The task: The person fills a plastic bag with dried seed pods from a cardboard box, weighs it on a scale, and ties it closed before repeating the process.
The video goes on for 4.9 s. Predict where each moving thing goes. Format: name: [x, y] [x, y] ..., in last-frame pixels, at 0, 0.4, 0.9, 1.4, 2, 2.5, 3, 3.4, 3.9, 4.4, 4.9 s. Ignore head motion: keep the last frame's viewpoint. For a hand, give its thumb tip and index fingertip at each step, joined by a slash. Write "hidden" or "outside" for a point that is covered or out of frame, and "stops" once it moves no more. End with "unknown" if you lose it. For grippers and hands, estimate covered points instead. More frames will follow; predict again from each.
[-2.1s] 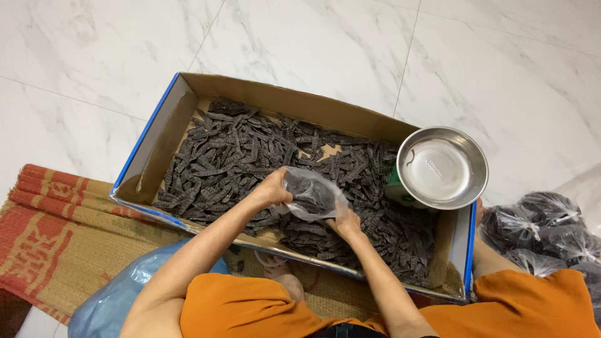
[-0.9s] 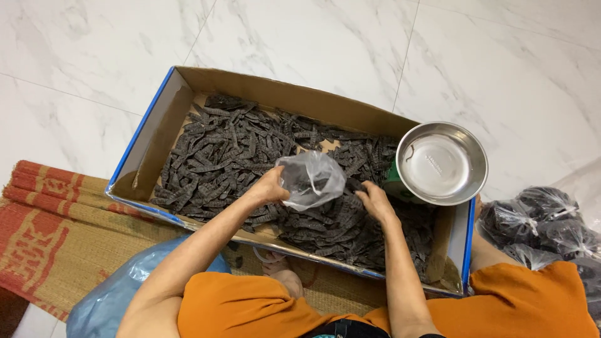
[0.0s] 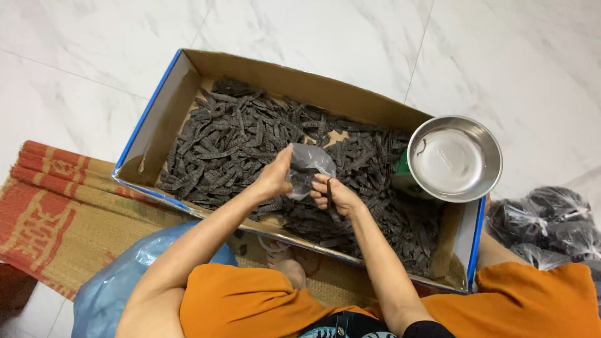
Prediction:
clear plastic bag: [308, 170] [311, 170] [316, 176] [311, 178] [312, 180] [312, 177] [298, 162] [306, 166] [310, 168] [315, 170] [316, 177]
handful of dark dried seed pods: [331, 199] [329, 189] [311, 173] hidden hidden hidden hidden hidden hidden hidden hidden
handful of dark dried seed pods: hidden hidden hidden hidden hidden hidden [372, 169] [349, 154] [304, 179] [329, 179] [311, 177]
left hand: [290, 185]/[291, 141] [300, 197]/[323, 169] [290, 188]/[296, 146] [289, 185]/[280, 144] [292, 184]/[284, 142] [293, 183]/[286, 141] [280, 176]/[268, 137] [291, 179]/[279, 135] [294, 196]/[303, 160] [296, 204]/[318, 166] [294, 196]/[299, 149]
right hand: [312, 183]/[311, 178] [328, 164]/[324, 164] [320, 173]/[323, 165] [364, 163]/[363, 163] [335, 224]/[338, 210] [313, 218]/[308, 209] [373, 182]/[374, 180] [354, 167]/[356, 163] [304, 191]/[307, 171] [344, 156]/[342, 158] [313, 172]/[313, 167]

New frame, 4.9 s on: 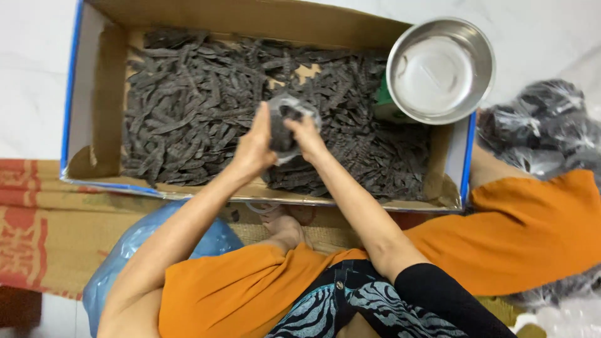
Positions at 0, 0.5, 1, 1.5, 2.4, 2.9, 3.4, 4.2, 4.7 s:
clear plastic bag: [289, 126] [282, 118] [283, 118] [285, 116] [283, 118] [283, 118] [279, 121] [269, 127] [269, 127]
handful of dark dried seed pods: hidden hidden hidden hidden hidden [354, 86] [291, 113] [263, 129] [269, 124]
left hand: [271, 153]/[261, 99] [258, 138]/[246, 89] [252, 133]/[245, 132] [255, 127]/[250, 133] [256, 128]/[252, 129] [257, 125]/[252, 133] [256, 124]/[255, 131] [244, 122]/[247, 130] [245, 128]/[241, 117]
right hand: [286, 121]/[285, 115] [346, 104]/[347, 94] [347, 91]/[347, 86] [343, 100]/[339, 95] [326, 118]/[328, 100] [347, 90]/[356, 83] [298, 120]/[300, 110] [263, 139]/[258, 125] [272, 140]/[272, 139]

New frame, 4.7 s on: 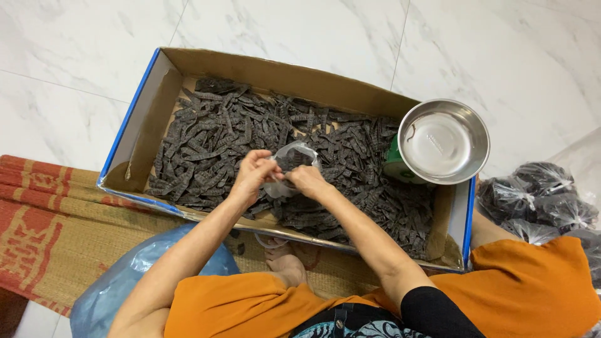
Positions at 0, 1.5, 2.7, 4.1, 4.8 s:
right hand: [291, 179]/[291, 178] [318, 203]/[315, 199] [333, 170]/[329, 166] [322, 160]/[325, 157] [323, 227]/[322, 222]

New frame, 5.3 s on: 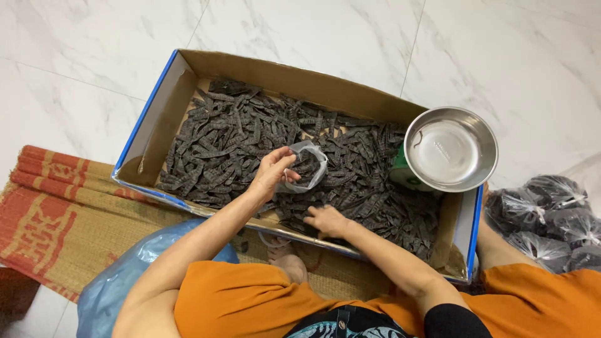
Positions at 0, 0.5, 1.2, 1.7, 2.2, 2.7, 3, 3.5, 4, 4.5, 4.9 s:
handful of dark dried seed pods: hidden hidden hidden hidden hidden hidden [354, 191] [352, 183] [364, 180] [364, 148] [328, 120]
right hand: [319, 233]/[306, 219] [325, 212]/[328, 207] [354, 190]/[359, 188] [332, 207]/[331, 201] [338, 184]/[339, 181] [350, 211]/[353, 196] [356, 202]/[353, 191] [353, 191]/[354, 180] [361, 181]/[355, 175] [355, 159]/[350, 158] [317, 129]/[313, 126]

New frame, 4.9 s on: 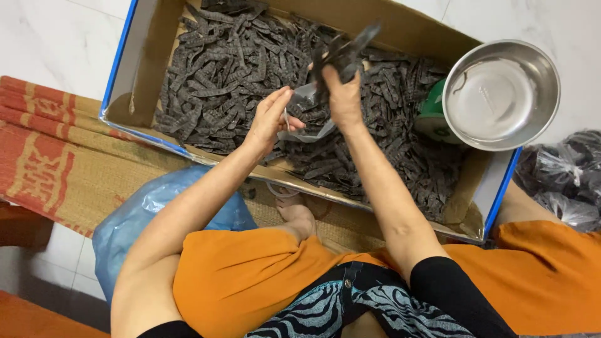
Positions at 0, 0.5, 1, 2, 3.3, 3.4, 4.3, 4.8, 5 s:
clear plastic bag: [309, 114] [300, 109] [306, 112] [310, 96] [317, 95] stops
handful of dark dried seed pods: [340, 56] [301, 106] [301, 110] hidden hidden hidden hidden hidden hidden
left hand: [286, 94]/[290, 88] [270, 88]/[270, 83] [279, 95]/[281, 89] [283, 100]/[278, 88] [285, 103]/[286, 93] stops
right hand: [326, 69]/[321, 64] [304, 122]/[307, 110] [314, 135]/[312, 110] [341, 84]/[337, 73] [346, 167]/[334, 159] [342, 165]/[332, 159] [335, 171]/[324, 145] [360, 137]/[357, 134] [340, 164]/[344, 153]

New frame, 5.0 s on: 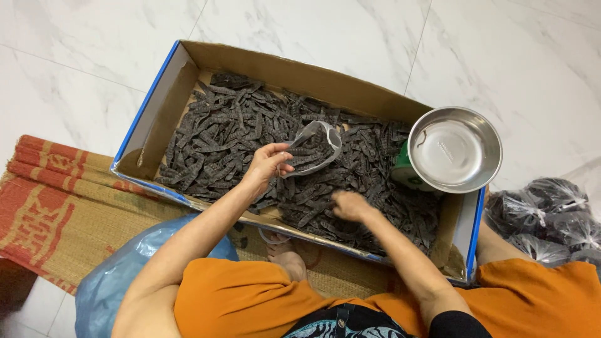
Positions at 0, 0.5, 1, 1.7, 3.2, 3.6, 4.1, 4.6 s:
left hand: [286, 154]/[286, 147] [286, 156]/[286, 149] [285, 155]/[286, 147] [285, 148]/[284, 140] [280, 139]/[281, 130] [283, 145]/[280, 136] stops
right hand: [335, 211]/[338, 201] [321, 225]/[319, 221] [326, 227]/[323, 225] [336, 191]/[339, 179] [352, 161]/[353, 158] [344, 192]/[348, 185] [334, 185]/[333, 174] [364, 188]/[362, 183]

